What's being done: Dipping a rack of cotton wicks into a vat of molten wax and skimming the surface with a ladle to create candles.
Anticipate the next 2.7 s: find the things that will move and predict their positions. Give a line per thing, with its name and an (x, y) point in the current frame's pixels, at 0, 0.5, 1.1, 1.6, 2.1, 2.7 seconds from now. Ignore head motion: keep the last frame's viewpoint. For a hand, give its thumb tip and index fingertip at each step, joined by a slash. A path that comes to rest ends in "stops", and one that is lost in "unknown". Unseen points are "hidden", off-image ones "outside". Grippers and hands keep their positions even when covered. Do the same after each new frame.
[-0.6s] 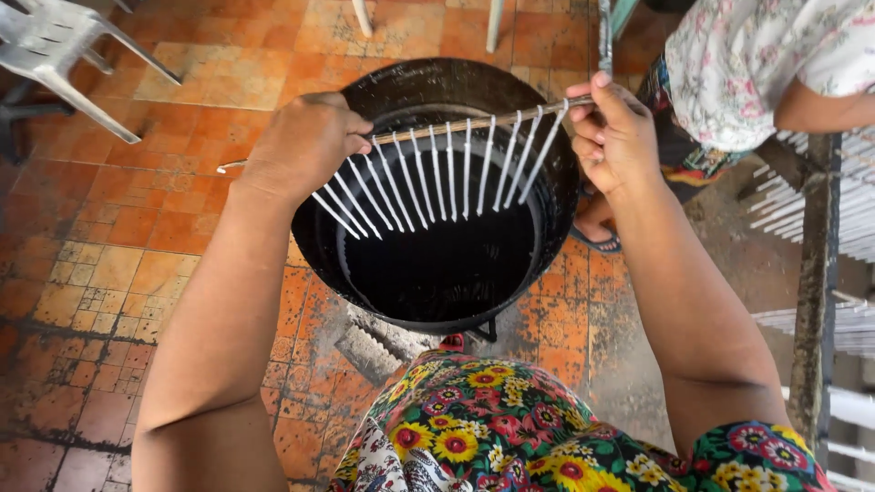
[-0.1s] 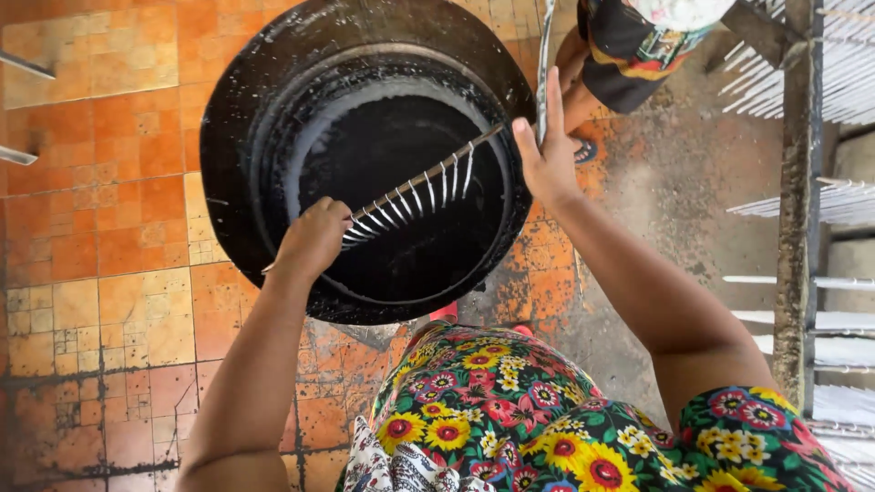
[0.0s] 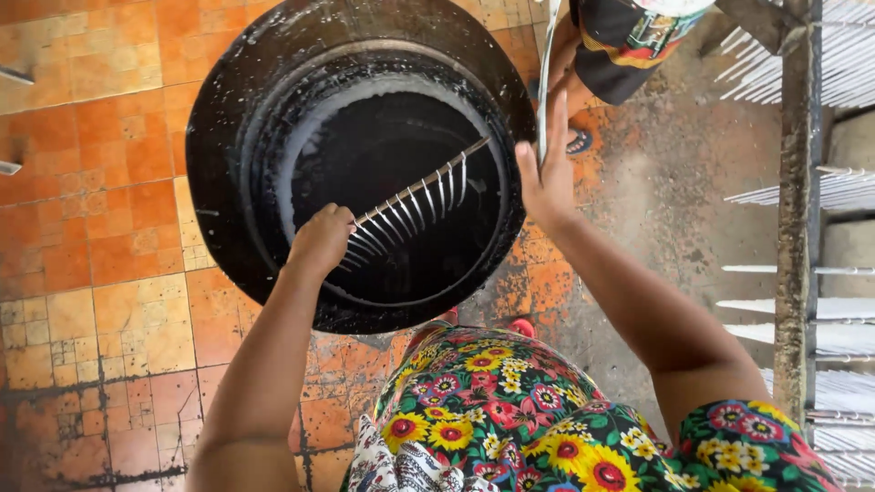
wooden rod with hanging white wicks: (396, 215) (400, 201) (403, 194) (348, 152) (294, 85) (296, 92)
wax-coated metal ladle: (548, 52) (494, 126) (490, 116) (574, 180) (604, 217) (596, 204)
left hand: (351, 226)/(350, 228) (375, 216)/(373, 217) (375, 214)/(374, 215) (311, 162)/(306, 162) (237, 88)/(233, 89) (242, 96)/(240, 101)
right hand: (523, 143)/(562, 96) (497, 209)/(494, 205) (497, 198)/(493, 196) (558, 270)/(547, 267) (594, 315)/(576, 308) (584, 306)/(569, 301)

